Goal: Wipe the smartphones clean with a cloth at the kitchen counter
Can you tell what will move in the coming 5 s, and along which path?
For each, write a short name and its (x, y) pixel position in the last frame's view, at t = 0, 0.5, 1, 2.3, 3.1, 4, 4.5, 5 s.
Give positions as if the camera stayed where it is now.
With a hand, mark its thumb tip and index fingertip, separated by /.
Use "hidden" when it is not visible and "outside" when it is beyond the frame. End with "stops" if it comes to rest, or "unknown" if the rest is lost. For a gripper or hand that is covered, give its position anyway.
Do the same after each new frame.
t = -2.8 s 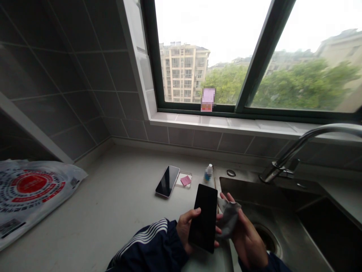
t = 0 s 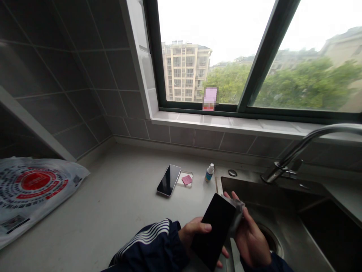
black smartphone: (214, 230) (214, 233) (217, 236) (215, 233) hidden (211, 228) (212, 231) (208, 223)
gray cleaning cloth: (237, 217) (239, 214) (240, 215) (234, 236) (235, 247) (230, 230) (234, 247) (231, 234)
left hand: (211, 227)/(227, 230) (212, 230)/(227, 235) (214, 237)/(229, 244) (209, 229)/(228, 235) unknown
right hand: (246, 205)/(233, 193) (249, 204)/(236, 192) (249, 204)/(236, 192) (240, 208)/(220, 199) (231, 215)/(226, 198) (233, 207)/(227, 199) (231, 218)/(227, 217) (230, 222)/(221, 221)

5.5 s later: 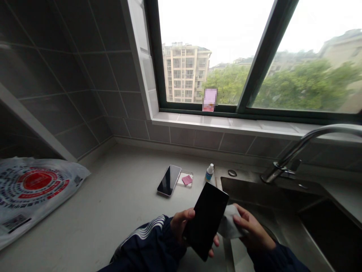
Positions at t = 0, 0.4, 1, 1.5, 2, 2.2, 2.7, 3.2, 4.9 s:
black smartphone: (206, 221) (209, 225) (210, 226) (209, 223) (206, 218) (206, 218) (204, 215) (202, 211) hidden
gray cleaning cloth: (230, 223) (227, 236) (228, 234) (234, 231) (232, 229) (233, 234) (233, 232) (233, 228) (210, 220)
left hand: (195, 210)/(219, 222) (196, 215)/(221, 228) (199, 219)/(223, 225) (199, 215)/(220, 222) (196, 209)/(219, 221) (196, 207)/(219, 221) (195, 205)/(216, 214) (195, 202)/(216, 210) unknown
right hand: (232, 216)/(226, 214) (231, 211)/(226, 215) (232, 215)/(229, 218) (234, 209)/(236, 215) (233, 223)/(239, 224) (236, 223)/(236, 229) (236, 223)/(222, 222) (232, 217)/(218, 211) outside/(197, 226)

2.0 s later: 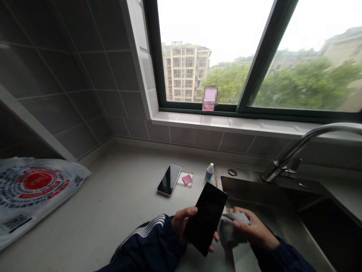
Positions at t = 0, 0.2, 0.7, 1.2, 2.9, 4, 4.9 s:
black smartphone: (206, 218) (206, 217) (204, 215) (202, 211) hidden (206, 223) (209, 231)
gray cleaning cloth: (232, 229) (233, 234) (234, 232) (234, 227) (210, 220) (216, 211) (216, 218)
left hand: (196, 208)/(219, 220) (196, 206)/(219, 220) (195, 205)/(216, 214) (195, 201)/(217, 209) unknown
right hand: (234, 223)/(239, 224) (236, 223)/(236, 229) (237, 223)/(223, 222) (233, 217)/(218, 211) outside/(198, 225) (206, 258)/(200, 216) (212, 231)/(214, 201)

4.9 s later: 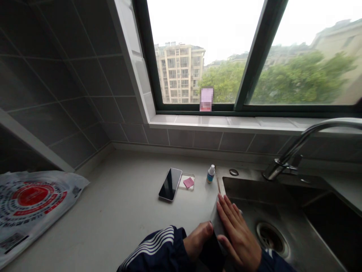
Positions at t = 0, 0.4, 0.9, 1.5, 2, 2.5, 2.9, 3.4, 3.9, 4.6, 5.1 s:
black smartphone: (215, 238) (214, 218) (205, 212) (214, 217) (215, 227) (215, 237) (218, 238) (217, 238) (218, 244) stops
gray cleaning cloth: (221, 223) (213, 225) (208, 229) (213, 225) (224, 217) (222, 219) (223, 220) (229, 223) (232, 232) (233, 230) (232, 227)
left hand: (212, 221)/(225, 215) (195, 203)/(220, 216) (186, 197)/(215, 205) (198, 207)/(219, 214) unknown
right hand: (218, 237)/(218, 205) outside/(200, 226) (204, 261)/(193, 244) (208, 263)/(202, 227) (218, 240)/(219, 208) (218, 242)/(217, 210) (222, 232)/(222, 205) (234, 219)/(229, 204) (232, 215)/(224, 206) (232, 213)/(227, 210) (232, 212)/(226, 213)

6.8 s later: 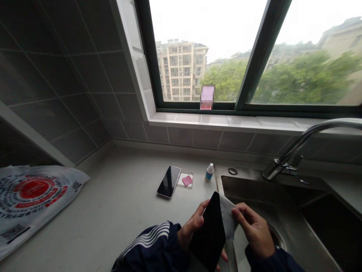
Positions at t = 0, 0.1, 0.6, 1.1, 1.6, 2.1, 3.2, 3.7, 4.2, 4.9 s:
black smartphone: (209, 232) (209, 232) (211, 234) (212, 235) (212, 235) (214, 236) stops
left hand: (202, 217)/(215, 202) (203, 217)/(215, 202) (211, 227)/(217, 207) (215, 234)/(217, 208) (215, 233)/(217, 207) (218, 241)/(219, 210) (217, 240)/(217, 208) (215, 236)/(220, 208) (215, 235)/(221, 209) (216, 237)/(223, 209)
right hand: (233, 210)/(233, 214) (233, 210)/(233, 216) (229, 212)/(221, 209) (228, 213)/(220, 208) (227, 214)/(220, 210) (227, 215)/(220, 211) (226, 215)/(221, 211) (229, 212)/(223, 207) (231, 209)/(224, 212) (235, 203)/(228, 206)

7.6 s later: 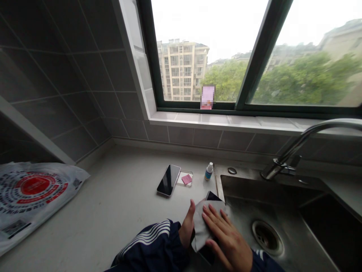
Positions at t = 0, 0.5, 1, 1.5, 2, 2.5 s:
black smartphone: (209, 227) (208, 226) (209, 225) (209, 225) (209, 228) (207, 219)
gray cleaning cloth: (206, 223) (205, 223) (205, 223) (206, 223) (208, 220) (202, 232)
left hand: (194, 200)/(217, 204) (194, 199)/(213, 199) (195, 199)/(214, 198) (195, 198)/(214, 197) (196, 202)/(216, 203) (189, 196)/(207, 197)
right hand: (209, 238)/(203, 215) (211, 237)/(203, 216) (211, 237)/(203, 216) (211, 236)/(203, 215) (210, 238)/(204, 214) (205, 250)/(196, 229)

